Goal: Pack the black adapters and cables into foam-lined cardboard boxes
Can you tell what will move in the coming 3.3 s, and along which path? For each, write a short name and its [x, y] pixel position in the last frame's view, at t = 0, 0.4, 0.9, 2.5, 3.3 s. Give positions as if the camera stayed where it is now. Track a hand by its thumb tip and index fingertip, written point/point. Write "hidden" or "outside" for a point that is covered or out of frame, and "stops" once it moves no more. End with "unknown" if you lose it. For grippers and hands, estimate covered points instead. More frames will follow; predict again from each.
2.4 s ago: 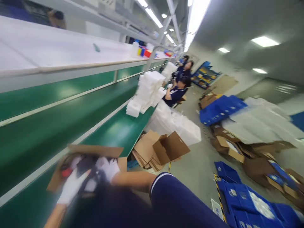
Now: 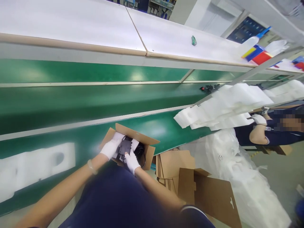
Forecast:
black adapter with cables and red plug: [128, 148] [127, 149] [129, 150] [133, 159] [135, 155]
left hand: [117, 147]/[121, 142] [121, 146]/[120, 137] [131, 149]/[129, 138] [136, 153]/[137, 156] [133, 159]/[133, 157]

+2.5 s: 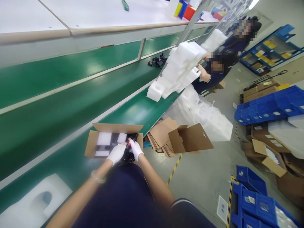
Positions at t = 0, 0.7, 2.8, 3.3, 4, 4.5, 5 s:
brown foam-lined cardboard box: [115, 144] [115, 144] [115, 144] [118, 148] [115, 145] [99, 137] [94, 137]
black adapter with cables and red plug: [126, 150] [127, 146] [127, 145] [125, 146] [109, 144] stops
left hand: [126, 144]/[129, 145] [126, 150]/[126, 148] [126, 154]/[123, 145] [135, 153]/[130, 152] [103, 154]/[102, 142] [112, 148]/[115, 134] unknown
right hand: [129, 141]/[128, 142] [130, 142]/[134, 134] [132, 161]/[130, 158] [137, 145]/[140, 138] [130, 144]/[133, 136] [118, 120]/[121, 111] [120, 141]/[118, 145]

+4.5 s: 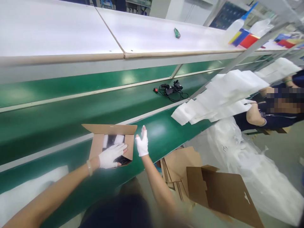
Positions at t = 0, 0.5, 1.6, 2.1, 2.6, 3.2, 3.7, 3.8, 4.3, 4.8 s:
brown foam-lined cardboard box: [112, 148] [110, 150] [113, 147] [113, 146] [112, 145] [112, 143] [115, 143] stops
right hand: [136, 135]/[141, 126] [130, 160]/[127, 163] [133, 155]/[137, 144] unknown

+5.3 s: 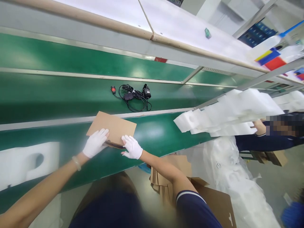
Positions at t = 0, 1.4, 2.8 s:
brown foam-lined cardboard box: [112, 130] [114, 129] [118, 123]
left hand: [108, 141]/[110, 135] [107, 139]/[108, 131] [115, 112]/[111, 112]
right hand: [123, 150]/[121, 142] [113, 143]/[112, 142] [118, 135]/[124, 125]

